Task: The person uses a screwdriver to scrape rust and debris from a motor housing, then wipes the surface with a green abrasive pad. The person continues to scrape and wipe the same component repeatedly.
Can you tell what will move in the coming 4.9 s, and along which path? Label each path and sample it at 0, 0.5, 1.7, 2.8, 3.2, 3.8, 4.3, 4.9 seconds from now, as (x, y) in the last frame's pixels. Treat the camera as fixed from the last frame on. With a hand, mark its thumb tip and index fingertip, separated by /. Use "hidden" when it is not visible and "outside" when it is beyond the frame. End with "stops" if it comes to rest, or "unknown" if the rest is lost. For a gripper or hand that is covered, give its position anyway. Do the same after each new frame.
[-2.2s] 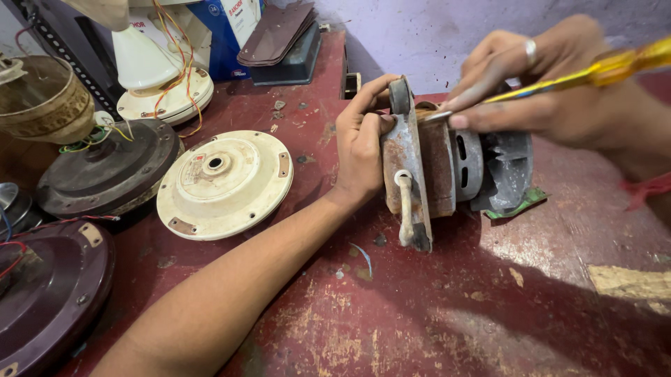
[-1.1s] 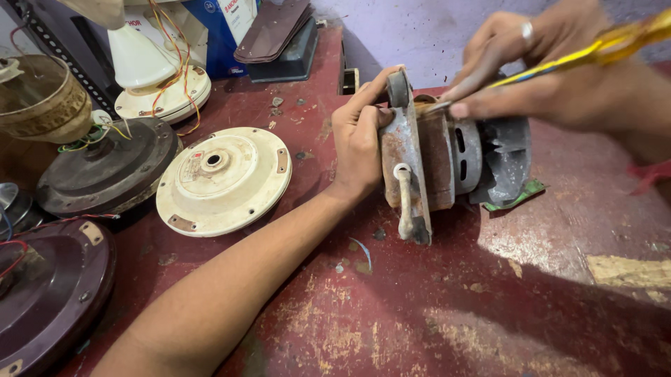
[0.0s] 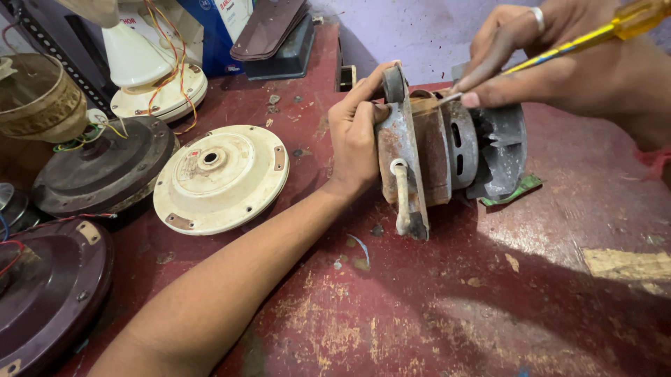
yellow-handled screwdriver: (613, 27) (615, 20) (601, 46) (584, 53) (606, 9) (621, 22) (611, 16) (601, 13)
right hand: (469, 107)/(464, 91) (478, 96)/(474, 86) (464, 106)/(463, 91) (461, 104)/(458, 89) (475, 103)/(471, 90) (459, 105)/(469, 96) (460, 106)/(460, 90) (454, 106)/(456, 91)

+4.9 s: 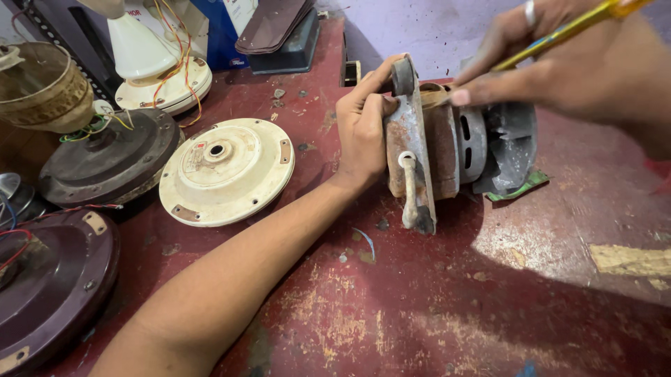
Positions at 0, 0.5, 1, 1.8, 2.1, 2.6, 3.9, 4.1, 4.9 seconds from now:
rusty electric motor with fan impeller: (451, 145) (451, 143) (451, 148) (459, 88) (469, 72) (474, 103) (476, 127) (473, 125) (469, 123)
yellow-handled screwdriver: (608, 10) (574, 11) (561, 22) hidden hidden hidden hidden hidden hidden
left hand: (379, 96)/(406, 59) (382, 96)/(407, 57) (382, 98)/(407, 61) (387, 70)/(419, 34) (413, 20)/(428, 37) (424, 43)/(432, 65) (416, 77)/(428, 94) stops
right hand: (460, 101)/(462, 87) (466, 98)/(469, 76) (454, 106)/(461, 87) (477, 51)/(494, 36) (489, 19)/outside (529, 45)/(524, 35) (504, 93)/(508, 99) (483, 112)/(487, 117) (483, 99)/(484, 111)

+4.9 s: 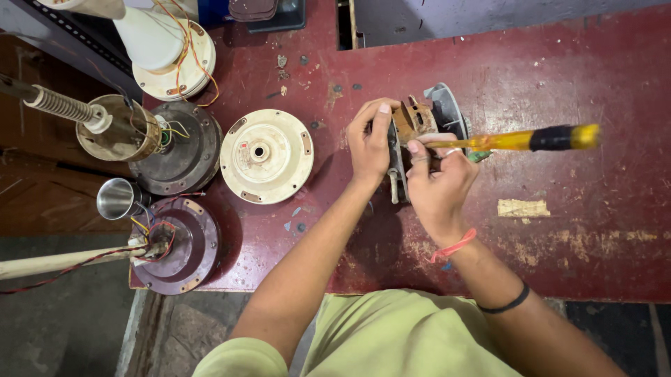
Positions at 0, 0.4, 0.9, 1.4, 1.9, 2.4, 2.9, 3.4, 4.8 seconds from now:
yellow-handled screwdriver: (501, 141) (528, 128) (526, 113) (637, 132) (527, 140) (503, 141) stops
green abrasive pad: (479, 156) (479, 156) (479, 156) (479, 156) (479, 156) (475, 151) (449, 123) (400, 114) (413, 135)
right hand: (417, 142)/(418, 145) (427, 131)/(428, 136) (428, 124)/(428, 129) (551, 134)/(546, 147) (514, 173)/(532, 175) (474, 157)/(484, 160) (448, 126)/(467, 109) (410, 148)/(403, 127) (419, 167)/(427, 161)

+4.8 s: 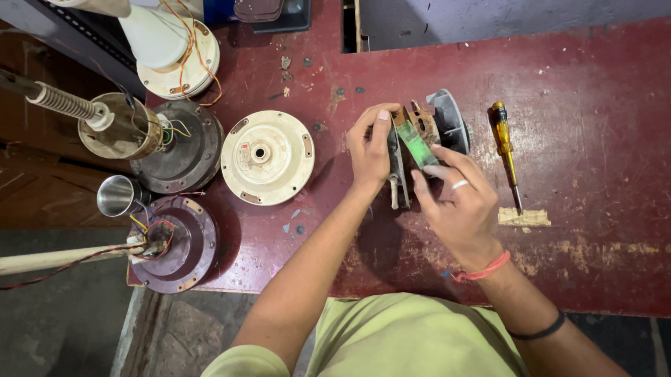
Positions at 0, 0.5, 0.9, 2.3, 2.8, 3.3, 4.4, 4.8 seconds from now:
green abrasive pad: (415, 143) (420, 158) (409, 155) (413, 147) (429, 143) (424, 150) (544, 152) (526, 153)
left hand: (384, 111)/(396, 108) (384, 113)/(396, 109) (385, 113)/(397, 109) (384, 113)/(396, 113) (384, 114)/(395, 114) (384, 117)/(396, 108) (392, 114)/(373, 100) (378, 92)/(381, 93)
right hand: (420, 175)/(429, 169) (412, 161)/(422, 153) (409, 170)/(410, 146) (427, 173)/(412, 144) (433, 167)/(417, 142) (431, 169)/(414, 143) (527, 152)/(534, 142) (493, 146)/(507, 132)

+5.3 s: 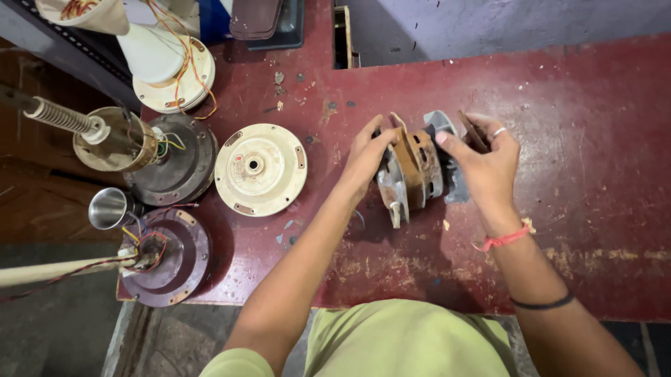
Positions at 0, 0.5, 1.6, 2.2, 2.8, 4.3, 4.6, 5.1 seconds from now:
rusty electric motor with fan impeller: (416, 165) (411, 176) (440, 145) (438, 143) stops
green abrasive pad: (473, 132) (469, 177) (497, 161) (448, 118) (447, 111) (442, 131) (452, 126) (449, 126)
left hand: (394, 132)/(382, 114) (395, 147)/(403, 139) (434, 136)/(408, 75) (431, 108)/(413, 73) (424, 105)/(414, 75) (421, 116)/(413, 78) stops
right hand: (444, 133)/(462, 116) (454, 195)/(464, 159) (483, 155)/(492, 131) (451, 136)/(455, 123) (451, 138)/(451, 116) (440, 134)/(446, 130) stops

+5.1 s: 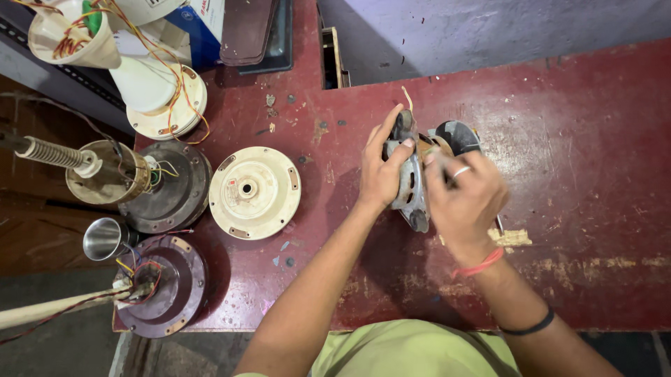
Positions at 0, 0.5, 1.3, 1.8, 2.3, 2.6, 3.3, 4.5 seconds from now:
rusty electric motor with fan impeller: (430, 165) (434, 163) (435, 166) (437, 168) (438, 162) (435, 168) (424, 208) (412, 200)
green abrasive pad: (437, 155) (427, 161) (439, 152) (589, 191) (583, 185) (569, 183) (478, 186) (487, 169)
left hand: (408, 145)/(400, 106) (411, 145)/(402, 106) (411, 147)/(402, 107) (412, 143)/(403, 104) (411, 145)/(401, 108) (412, 155)/(400, 118) (393, 212)/(382, 172) (400, 240)/(370, 167)
right hand: (431, 161)/(435, 158) (430, 157)/(436, 161) (430, 161)/(436, 163) (586, 186)/(584, 179) (577, 179)/(574, 174) (561, 176)/(561, 174) (486, 194)/(483, 189) (488, 161)/(490, 165)

